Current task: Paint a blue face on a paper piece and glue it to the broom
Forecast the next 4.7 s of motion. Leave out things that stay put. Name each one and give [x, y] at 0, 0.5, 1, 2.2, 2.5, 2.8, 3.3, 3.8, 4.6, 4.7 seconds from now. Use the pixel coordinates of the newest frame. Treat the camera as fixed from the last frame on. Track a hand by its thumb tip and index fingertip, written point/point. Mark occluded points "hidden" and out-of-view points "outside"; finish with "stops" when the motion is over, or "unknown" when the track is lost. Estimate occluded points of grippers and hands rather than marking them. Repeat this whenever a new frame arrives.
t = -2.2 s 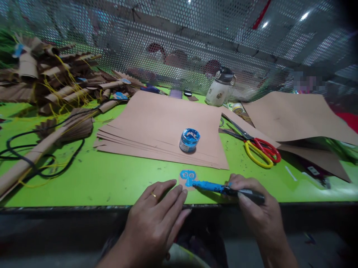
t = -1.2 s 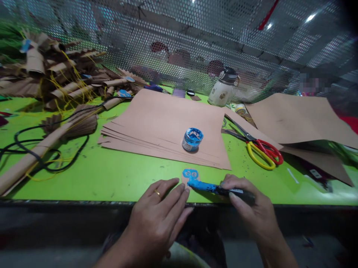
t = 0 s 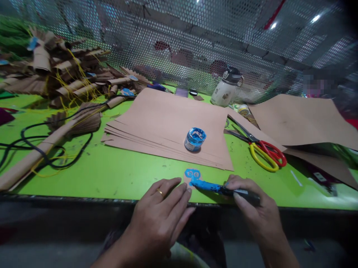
black and blue marker pen: [225, 191] [223, 192] [227, 192] [231, 191] [233, 190] [225, 193] [229, 194] [230, 190] stops
right hand: [233, 194]/[230, 191] [232, 196]/[227, 193] [235, 196]/[232, 194] [240, 194]/[238, 192] [241, 193]/[240, 191] [234, 197]/[230, 195] [240, 197]/[236, 196] [238, 193]/[235, 190] stops

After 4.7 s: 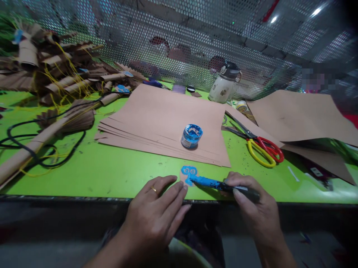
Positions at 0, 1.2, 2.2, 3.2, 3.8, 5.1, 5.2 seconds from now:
black and blue marker pen: [224, 186] [225, 187] [228, 188] [224, 195] [228, 194] stops
right hand: [233, 190]/[230, 187] [233, 191]/[230, 188] [237, 191]/[233, 189] [234, 199]/[230, 196] [235, 197]/[232, 194] [235, 195]/[232, 194] [237, 194]/[234, 192]

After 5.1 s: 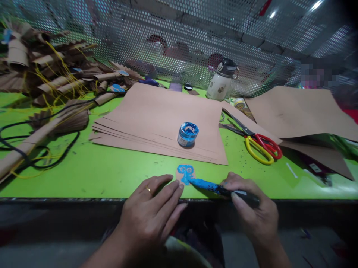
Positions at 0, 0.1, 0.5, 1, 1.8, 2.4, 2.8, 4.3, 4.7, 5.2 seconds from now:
black and blue marker pen: [223, 191] [225, 190] [222, 193] [226, 188] [226, 189] [230, 186] [231, 183] [225, 186] [222, 185] [226, 185]
right hand: [231, 193]/[227, 193] [233, 193]/[229, 190] [230, 195]/[226, 193] [235, 190]/[232, 189] [234, 190]/[231, 189] [239, 187]/[236, 187] [241, 184]/[238, 183] [232, 187]/[231, 187] [229, 186]/[227, 185] [236, 185]/[234, 184]

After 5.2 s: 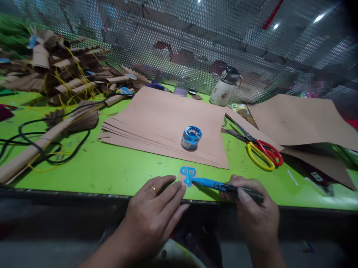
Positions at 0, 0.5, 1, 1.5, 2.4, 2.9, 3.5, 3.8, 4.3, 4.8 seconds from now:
black and blue marker pen: [227, 188] [228, 190] [227, 191] [227, 190] [225, 191] [235, 184] [231, 184] [230, 184] [228, 178] [230, 178]
right hand: [237, 188]/[236, 188] [237, 190]/[235, 189] [236, 192]/[234, 191] [237, 190]/[235, 189] [235, 192]/[233, 191] [247, 184]/[244, 185] [241, 182]/[239, 184] [240, 182]/[238, 183] [240, 176]/[237, 177] [242, 176]/[239, 179]

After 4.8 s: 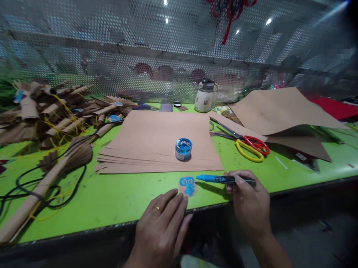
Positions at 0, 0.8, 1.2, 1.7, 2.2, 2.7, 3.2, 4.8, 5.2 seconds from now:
small paper cutout with blue face: [187, 185] [185, 188] [184, 189] [184, 191] [187, 190] [188, 189] [188, 187] [158, 164] [157, 174]
black and blue marker pen: [225, 179] [212, 136] [191, 139] [192, 142] stops
left hand: [185, 213]/[190, 200] [184, 217]/[188, 204] [182, 213]/[187, 203] [182, 216]/[190, 204] [184, 218]/[189, 211] [184, 200]/[181, 184] [183, 176]/[179, 166] [134, 155]/[136, 150] [36, 146]/[31, 142]
right hand: [234, 175]/[232, 178] [219, 127]/[219, 132] [187, 133]/[191, 139] [204, 156]/[203, 156] [189, 198]/[185, 180] [191, 196]/[190, 183] [192, 198]/[190, 179] [164, 167]/[169, 168] [168, 176]/[169, 181]

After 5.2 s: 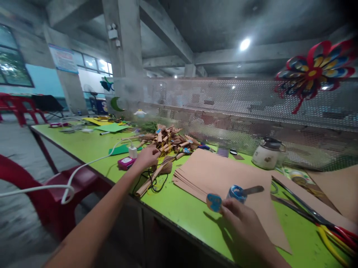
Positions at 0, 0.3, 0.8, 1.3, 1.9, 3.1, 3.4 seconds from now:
small paper cutout with blue face: [214, 202] [214, 203] [214, 203] [215, 203] [220, 197] [206, 194] [202, 190]
brown paper broom: [155, 175] [155, 175] [157, 173] [142, 159] [173, 155] [210, 175] [205, 174]
left hand: [162, 153]/[160, 151] [158, 159]/[155, 156] [152, 182]/[147, 179] [135, 170]/[131, 171] [178, 172]/[173, 170] [210, 191]/[210, 197] [207, 188]/[206, 194]
right hand: [223, 208]/[221, 215] [223, 210]/[220, 217] [223, 209]/[220, 214] [223, 208]/[221, 214] [231, 204]/[228, 209] [212, 194]/[215, 202] [223, 187]/[222, 200]

